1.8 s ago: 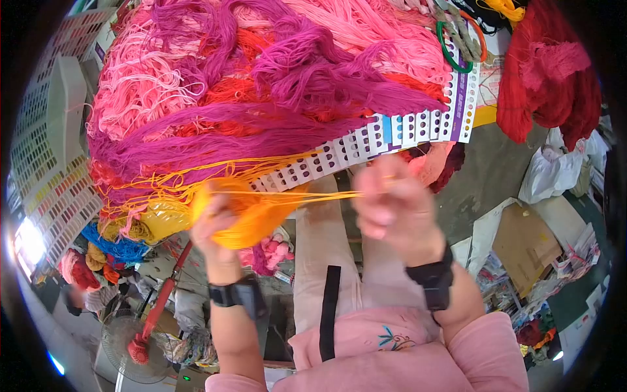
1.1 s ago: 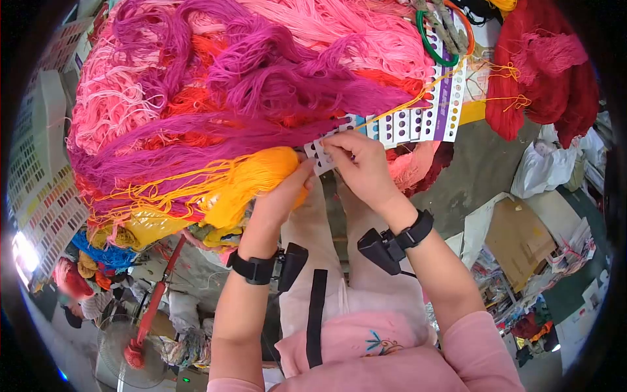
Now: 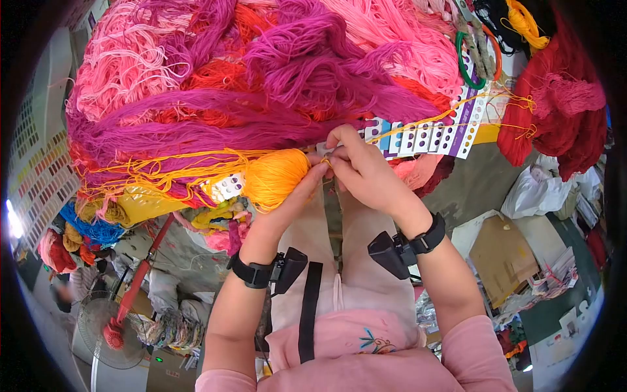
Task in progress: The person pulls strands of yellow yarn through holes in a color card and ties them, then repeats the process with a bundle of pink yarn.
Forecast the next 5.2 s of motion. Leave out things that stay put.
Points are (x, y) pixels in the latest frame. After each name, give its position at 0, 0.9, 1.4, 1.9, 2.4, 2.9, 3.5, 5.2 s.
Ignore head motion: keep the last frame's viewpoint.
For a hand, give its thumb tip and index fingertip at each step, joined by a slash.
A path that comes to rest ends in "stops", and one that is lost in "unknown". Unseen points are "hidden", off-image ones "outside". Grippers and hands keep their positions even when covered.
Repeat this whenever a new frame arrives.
yellow yarn bundle: (274, 177) (278, 169) (276, 167) (264, 176) (262, 173) (291, 162) (171, 229) (189, 211)
white perforated color cards: (325, 157) (333, 160) (336, 158) (336, 158) (337, 157) (345, 155) (337, 154) (350, 149)
yellow yarn strands: (416, 123) (423, 122) (424, 122) (417, 126) (420, 126) (425, 125) (250, 156) hidden
left hand: (324, 168)/(326, 165) (320, 158)/(325, 164) (320, 149)/(323, 156) (292, 160)/(300, 153) (289, 157)/(299, 147) (328, 165)/(342, 156) (133, 220)/(152, 196) (107, 204)/(112, 180)
right hand: (335, 163)/(335, 148) (343, 151)/(342, 149) (351, 151)/(351, 147) (361, 156)/(358, 145) (360, 155)/(356, 144) (363, 164)/(360, 150) (349, 168)/(351, 143) (540, 171)/(541, 162)

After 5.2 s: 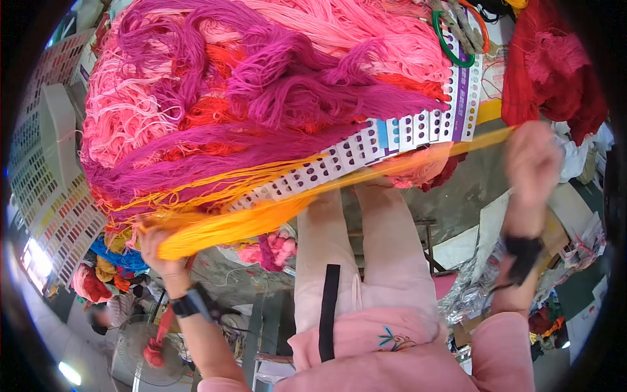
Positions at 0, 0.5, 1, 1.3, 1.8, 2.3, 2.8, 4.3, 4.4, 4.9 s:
yellow yarn bundle: (211, 232) (282, 179) (304, 170) (297, 176) (180, 236) (268, 199) (277, 196) stops
white perforated color cards: (348, 154) (349, 153) (352, 156) (346, 160) (340, 163) (365, 145) stops
yellow yarn strands: (411, 163) (429, 108) (430, 109) (419, 121) (250, 174) hidden hidden hidden hidden hidden
left hand: (134, 236)/(135, 214) (330, 157)/(334, 156) (346, 154)/(354, 164) (314, 169)/(325, 156) (113, 236)/(113, 218) (239, 170)/(288, 147) (279, 178)/(306, 163) (298, 176)/(320, 179) (297, 176)/(321, 175) (312, 191)/(313, 166)
right hand: (545, 143)/(545, 133) (364, 150)/(364, 143) (357, 176)/(355, 153) (361, 171)/(356, 159) (348, 174)/(347, 145) (297, 202)/(299, 200) (319, 188)/(315, 188) (338, 187)/(336, 191) stops

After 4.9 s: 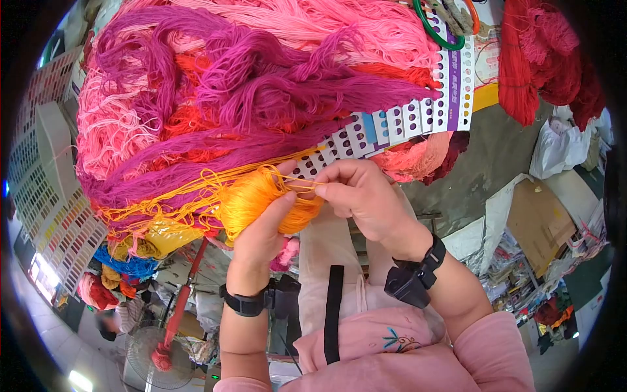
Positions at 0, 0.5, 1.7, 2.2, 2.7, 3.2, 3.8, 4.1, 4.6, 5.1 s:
yellow yarn bundle: (257, 199) (187, 251) (312, 164) (176, 261) (258, 208) (273, 208) (279, 201) (269, 197) (266, 195) (258, 216)
white perforated color cards: (349, 141) (349, 141) (358, 150) (340, 153) (354, 140) stops
yellow yarn strands: (304, 182) (506, 134) (437, 103) (256, 174) hidden hidden hidden hidden hidden hidden
yellow yarn strands: hidden hidden hidden hidden hidden (292, 186) (316, 186) (323, 189) (336, 188) (334, 205)
left hand: (292, 193)/(293, 167) (142, 257)/(141, 241) (347, 161)/(356, 154) (141, 256)/(147, 243) (231, 184)/(290, 155) (238, 179)/(296, 154) (284, 181)/(304, 177) (272, 180)/(288, 186) (283, 179)/(296, 186) (283, 222)/(289, 236)

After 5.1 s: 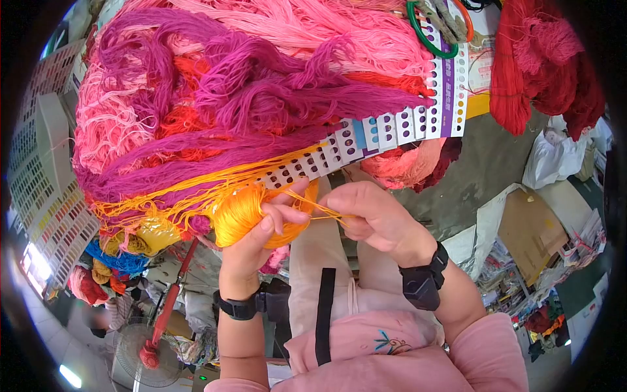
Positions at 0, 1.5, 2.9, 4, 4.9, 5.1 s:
yellow yarn bundle: (245, 215) (207, 233) (185, 227) (291, 211) (284, 202) (209, 226)
white perforated color cards: (338, 148) (338, 148) (349, 145) (369, 137) stops
yellow yarn strands: (318, 207) (549, 99) (244, 168) hidden hidden hidden
yellow yarn strands: hidden hidden hidden hidden (381, 194) (442, 169)
left hand: (268, 221)/(274, 235) (229, 212)/(235, 201) (120, 220)/(124, 211) (280, 186)/(330, 165) (239, 181)/(244, 191) (146, 224)/(147, 216)
right hand: (337, 200)/(329, 204) (497, 125)/(489, 118) (347, 160)/(350, 126) (329, 202)/(326, 206) (423, 199)/(421, 199) (568, 178)/(566, 175)

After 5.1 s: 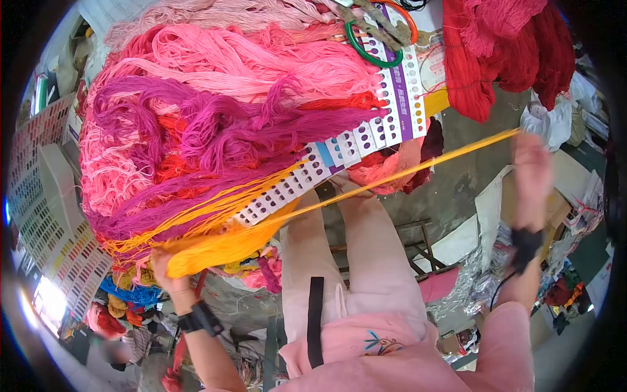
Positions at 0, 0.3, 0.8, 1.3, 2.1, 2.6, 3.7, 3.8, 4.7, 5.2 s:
yellow yarn bundle: (211, 252) (255, 210) (295, 178) (301, 170) (197, 246) (264, 223) (271, 219) (271, 219) (208, 256) (312, 169)
white perforated color cards: (321, 160) (321, 160) (342, 148) (341, 153) (339, 157) (339, 153) (339, 153) (339, 153) (339, 153) (358, 140)
yellow yarn strands: (411, 171) (482, 104) (441, 103) (433, 108) (238, 193) hidden hidden hidden hidden hidden
yellow yarn strands: hidden hidden hidden hidden hidden hidden (315, 211) (316, 209) (455, 148) (459, 101)
left hand: (155, 256)/(155, 248) (278, 193)/(286, 184) (331, 155)/(332, 159) (329, 153)/(337, 163) (137, 241)/(144, 230) (244, 203)/(286, 178) (295, 206)/(317, 194) (299, 205)/(317, 193) (156, 259)/(156, 259) (352, 149)/(353, 151)
right hand: (543, 151)/(539, 149) (423, 131)/(421, 125) (357, 147)/(357, 141) (349, 171)/(344, 149) (339, 167)/(339, 138) (312, 212)/(310, 205) (332, 208)/(325, 212) (332, 207)/(325, 213) (558, 131)/(559, 125) (370, 140)/(370, 131)

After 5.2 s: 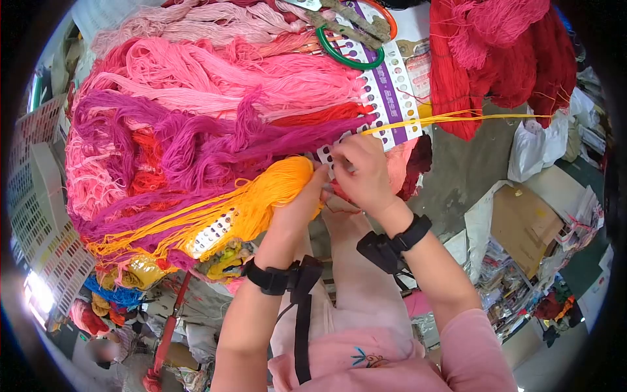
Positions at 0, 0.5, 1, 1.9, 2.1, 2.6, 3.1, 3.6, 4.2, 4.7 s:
yellow yarn bundle: (276, 188) (280, 182) (245, 213) (230, 248) (222, 240) (233, 230) (238, 228) (239, 237) (262, 208) (293, 175)
white perforated color cards: (326, 160) (326, 166) (319, 171) (311, 172) (311, 172) (311, 172) (311, 172) (311, 172) (311, 172) (338, 159)
yellow yarn strands: (441, 119) (443, 118) (411, 127) hidden hidden hidden hidden hidden hidden hidden
yellow yarn strands: hidden hidden hidden (253, 233) (261, 232) (273, 224) (282, 229) (303, 231) (464, 113) (430, 121)
left hand: (319, 168)/(322, 170) (310, 165)/(318, 170) (234, 199)/(242, 197) (207, 229)/(250, 202) (231, 232)/(258, 203) (264, 225)/(259, 196) (260, 233)/(273, 203) (233, 257)/(252, 217) (307, 188)/(320, 185) (331, 157)/(336, 163)
right hand: (340, 159)/(339, 150) (331, 175)/(328, 160) (323, 176)/(323, 152) (263, 242)/(262, 244) (275, 234)/(269, 236) (286, 228)/(281, 230) (297, 238)/(293, 234) (337, 228)/(331, 227) (380, 136)/(380, 133) (349, 170)/(344, 148)

